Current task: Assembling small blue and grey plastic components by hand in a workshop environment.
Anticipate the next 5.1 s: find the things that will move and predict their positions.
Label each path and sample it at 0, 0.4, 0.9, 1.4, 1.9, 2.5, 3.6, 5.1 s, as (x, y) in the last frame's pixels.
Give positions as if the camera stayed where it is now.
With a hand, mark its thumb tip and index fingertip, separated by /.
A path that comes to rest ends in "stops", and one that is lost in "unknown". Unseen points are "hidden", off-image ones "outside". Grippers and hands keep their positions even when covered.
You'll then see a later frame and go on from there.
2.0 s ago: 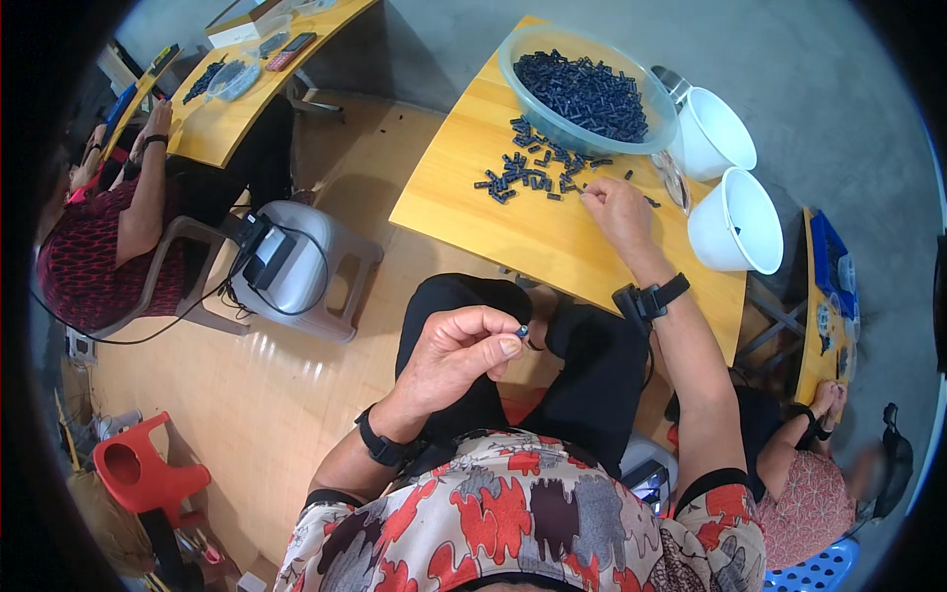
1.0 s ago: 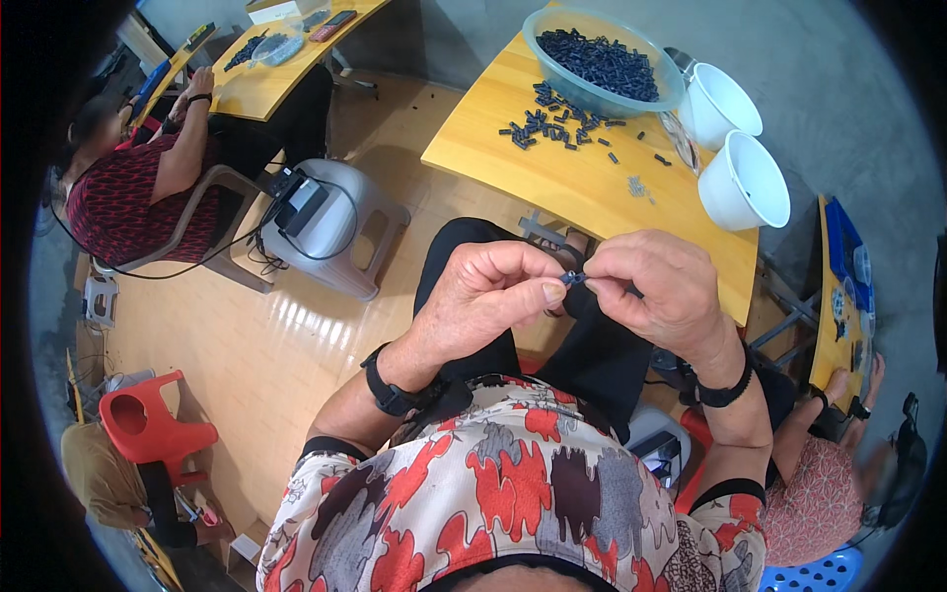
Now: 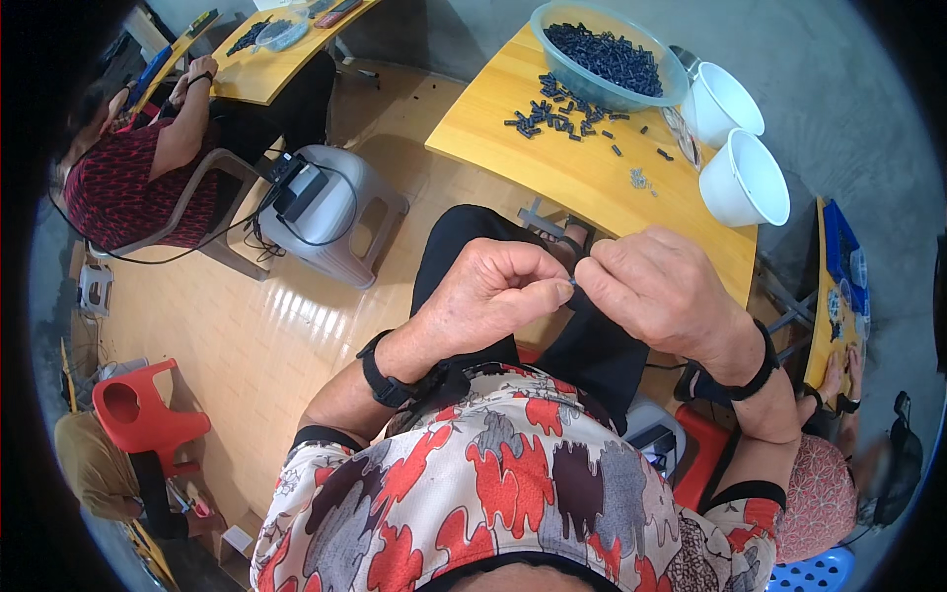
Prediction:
small dark blue plastic shell: (571, 281) (576, 276) (571, 270) (570, 273) (567, 271) (564, 268) (564, 262) (567, 251)
small dark blue plastic shell: (586, 274) (585, 275) (601, 263) hidden hidden (576, 270) (570, 262) (576, 247)
left hand: (561, 294)/(559, 302) (563, 288)/(572, 283) (558, 283)/(563, 276) (559, 283)/(564, 280) (551, 283)/(556, 265) (546, 274)/(556, 261) (550, 265)/(563, 255) (552, 261)/(568, 247)
right hand: (605, 291)/(598, 273) (598, 280)/(600, 275) (613, 269)/(615, 261) (596, 277)/(585, 266) (583, 284)/(575, 273) (584, 283)/(581, 261) (575, 269)/(569, 254) (560, 279)/(585, 245)

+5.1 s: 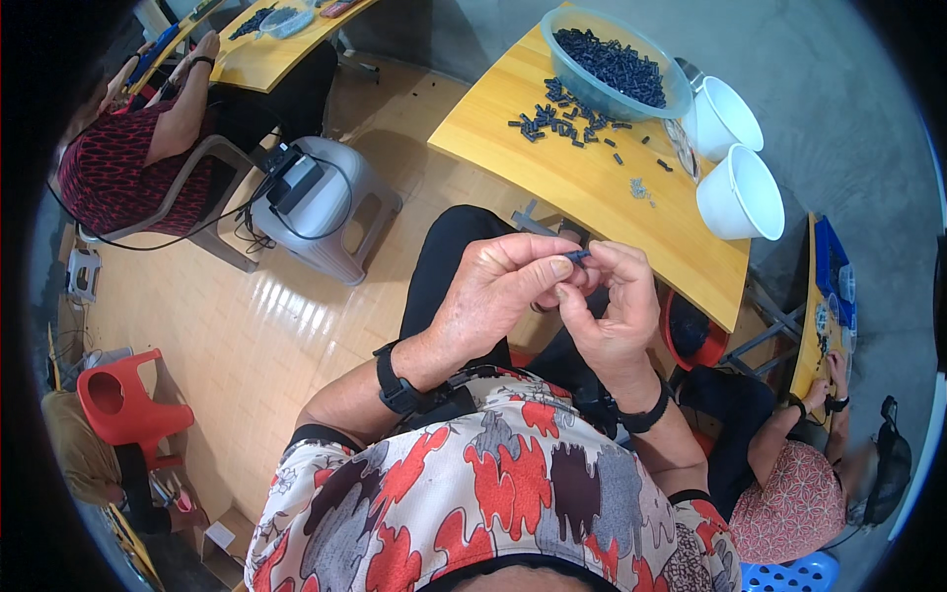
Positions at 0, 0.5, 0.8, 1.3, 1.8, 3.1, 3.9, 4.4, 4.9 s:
small dark blue plastic shell: (573, 256) (575, 254) (577, 254) (576, 252) (597, 245) (589, 272) stops
small dark blue plastic shell: (582, 253) (581, 251) (581, 252) (579, 252) (602, 243) (598, 273) stops
left hand: (557, 266)/(573, 252) (555, 261)/(574, 261) (560, 254)/(581, 268) (563, 254)/(581, 268) (577, 241)/(599, 264) (581, 287)/(590, 271) (577, 291)/(592, 271) (571, 279)/(586, 263) (580, 285)/(591, 263)
right hand: (564, 284)/(592, 252) (563, 274)/(587, 250) (568, 273)/(592, 251) (565, 265)/(585, 248) (602, 266)/(607, 239) (606, 280)/(604, 265) (604, 281)/(604, 264) (582, 291)/(598, 260) (579, 288)/(596, 263)

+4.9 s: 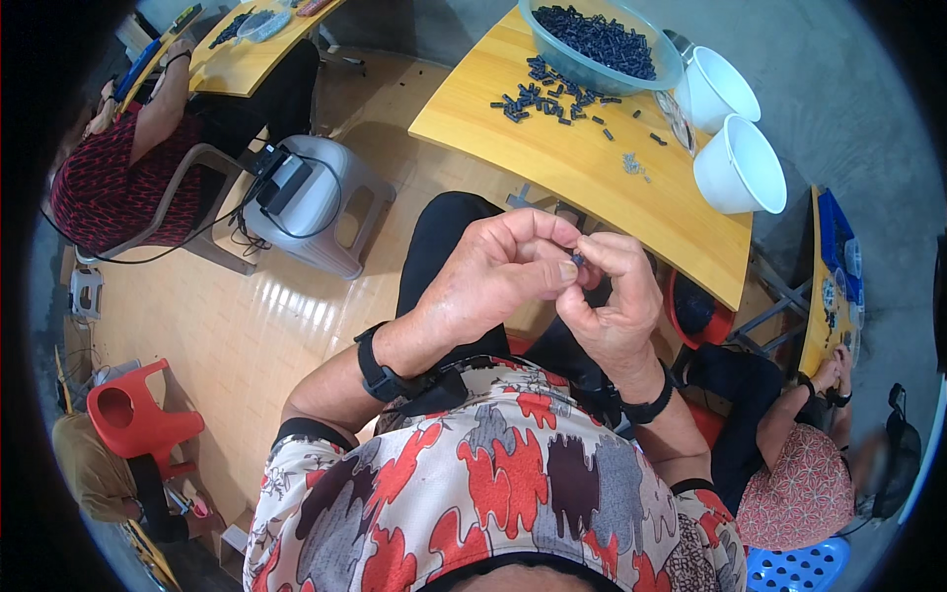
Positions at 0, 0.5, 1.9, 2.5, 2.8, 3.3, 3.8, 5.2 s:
small dark blue plastic shell: (576, 259) (585, 263) (728, 171) hidden hidden hidden hidden hidden
small dark blue plastic shell: (585, 257) (590, 260) (731, 169) hidden hidden hidden hidden hidden
small dark blue plastic shell: (608, 135) (608, 135) (608, 135) (608, 135) (606, 133) (592, 173) (571, 229) (581, 242)
tiny grey component: hidden hidden hidden hidden hidden hidden (647, 185) (628, 225)
left hand: (566, 270)/(578, 245) (562, 258)/(576, 266) (561, 252)/(569, 265) (553, 232)/(562, 247) (553, 224)/(562, 238) (556, 220)/(563, 219) (557, 237)/(562, 233) (568, 250)/(578, 244)
right hand: (567, 273)/(581, 246) (571, 276)/(594, 243) (716, 186)/(724, 164) (627, 148)/(629, 144) (610, 142)/(614, 143) (570, 225)/(572, 216) (652, 194)/(656, 191) (631, 232)/(638, 214)

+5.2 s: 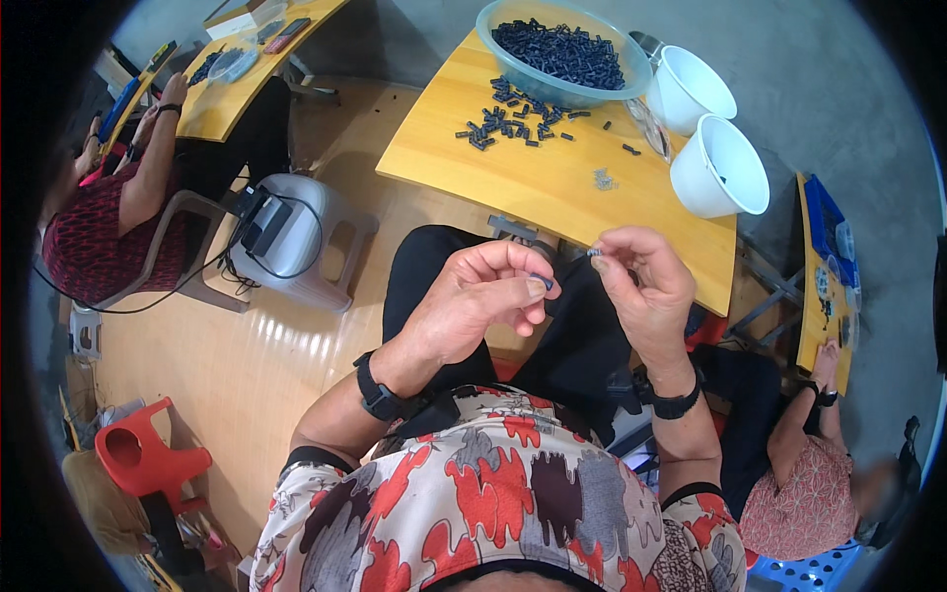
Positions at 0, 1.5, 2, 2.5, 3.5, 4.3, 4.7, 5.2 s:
small dark blue plastic shell: (542, 281) (520, 274) (521, 307) (530, 319) (524, 321) (527, 321) (528, 320) (524, 306)
tiny grey component: (595, 252) (579, 268) (564, 310) (561, 320) (535, 320) (539, 315) (539, 313) (528, 303)
left hand: (533, 287)/(543, 278) (508, 281)/(522, 266) (507, 310)/(524, 294) (508, 314)/(529, 302) (514, 328)/(528, 313) (521, 331)/(536, 319) (517, 328)/(536, 321) (517, 314)/(533, 313)
right hand: (599, 258)/(605, 240) (585, 273)/(575, 262) (567, 319)/(563, 297) (567, 327)/(561, 310) (545, 326)/(546, 307) (549, 319)/(553, 308) (542, 323)/(547, 310) (543, 312)/(540, 303)

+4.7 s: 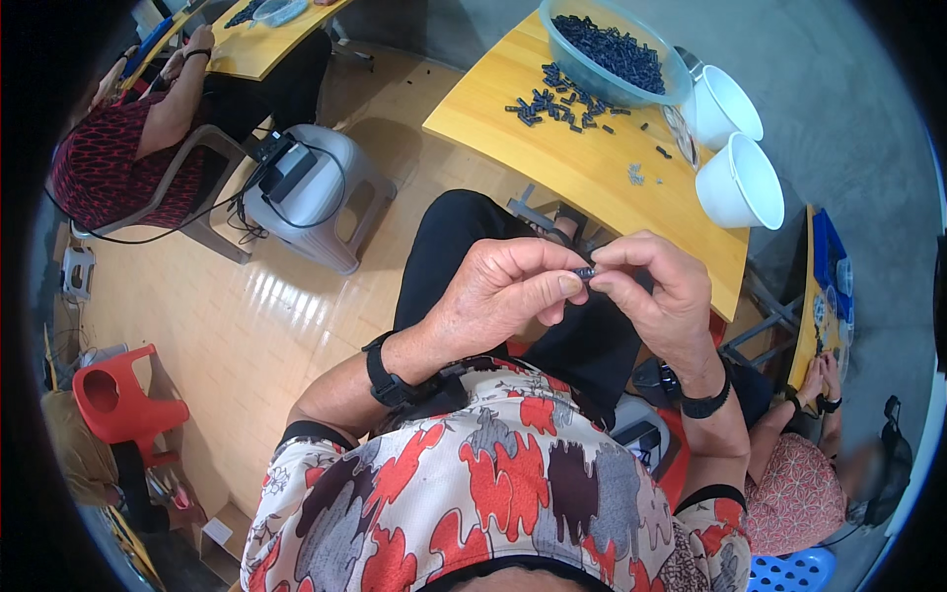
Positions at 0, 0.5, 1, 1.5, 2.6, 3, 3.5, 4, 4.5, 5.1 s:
small dark blue plastic shell: (584, 274) (576, 266) (568, 239) hidden (580, 255) (583, 272) (584, 263) (605, 240) (609, 254) (678, 210)
tiny grey component: (590, 272) (578, 264) (571, 238) hidden hidden hidden hidden hidden hidden hidden
small dark blue plastic shell: hidden hidden (593, 111) (589, 122) (592, 243) (597, 267) (597, 257) (617, 234) (619, 252) (689, 204)
left hand: (568, 284)/(584, 281) (565, 273)/(578, 276) (556, 245)/(568, 251) unknown
right hand: (592, 282)/(601, 269) (591, 274)/(594, 263) (590, 232)/(594, 220) (601, 133)/(602, 130) (604, 251)/(603, 239) (611, 273)/(608, 261) (596, 272)/(595, 250) (585, 258)/(624, 213) (580, 265)/(617, 240) (582, 257)/(613, 238)

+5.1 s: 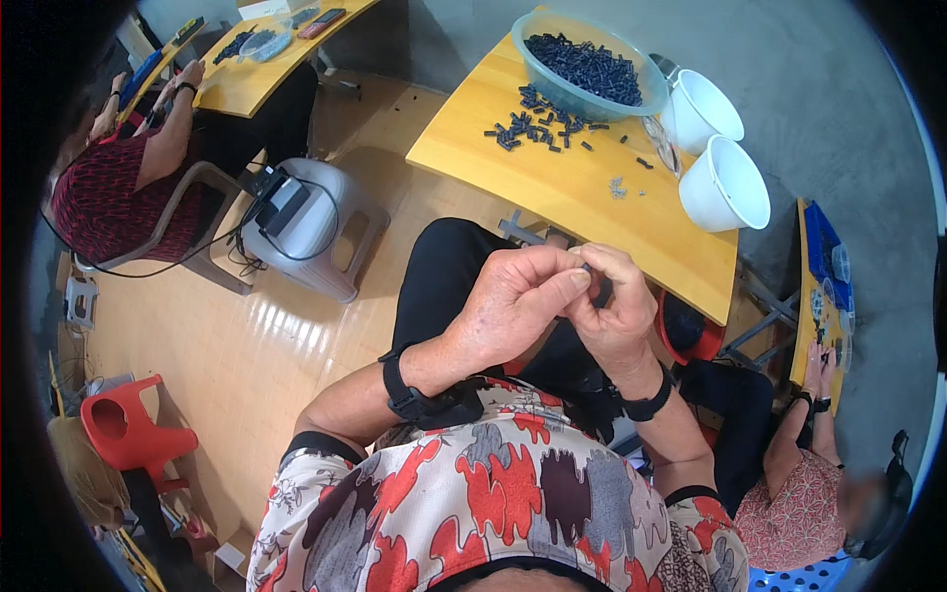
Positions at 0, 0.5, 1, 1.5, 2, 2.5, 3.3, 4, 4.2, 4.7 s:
small dark blue plastic shell: (653, 225) (684, 201) hidden hidden hidden hidden hidden hidden hidden hidden
small dark blue plastic shell: (657, 221) (687, 197) hidden hidden hidden hidden hidden hidden hidden hidden
small dark blue plastic shell: (586, 145) (586, 145) (586, 145) (585, 146) (561, 194) (551, 234) (543, 249) (547, 248) (554, 249) (555, 264)
tiny grey component: hidden hidden hidden hidden hidden hidden hidden (625, 209) (617, 230) (565, 263)
left hand: (575, 280)/(588, 285) (543, 272)/(556, 270) (531, 257)/(544, 260) (520, 251)/(533, 255) (527, 236)/(535, 222) (537, 250)/(544, 233) (528, 262)/(540, 258) (531, 258)/(544, 251) (541, 266)/(553, 247) (544, 279)/(551, 264)
right hand: (559, 281)/(586, 261) (676, 214)/(687, 192) (675, 175)/(675, 158) (586, 160)/(588, 150) (567, 206)/(566, 203) (549, 252)/(546, 243) (620, 187)/(618, 183) (623, 216)/(626, 207) (616, 240)/(618, 223) (577, 271)/(573, 260)

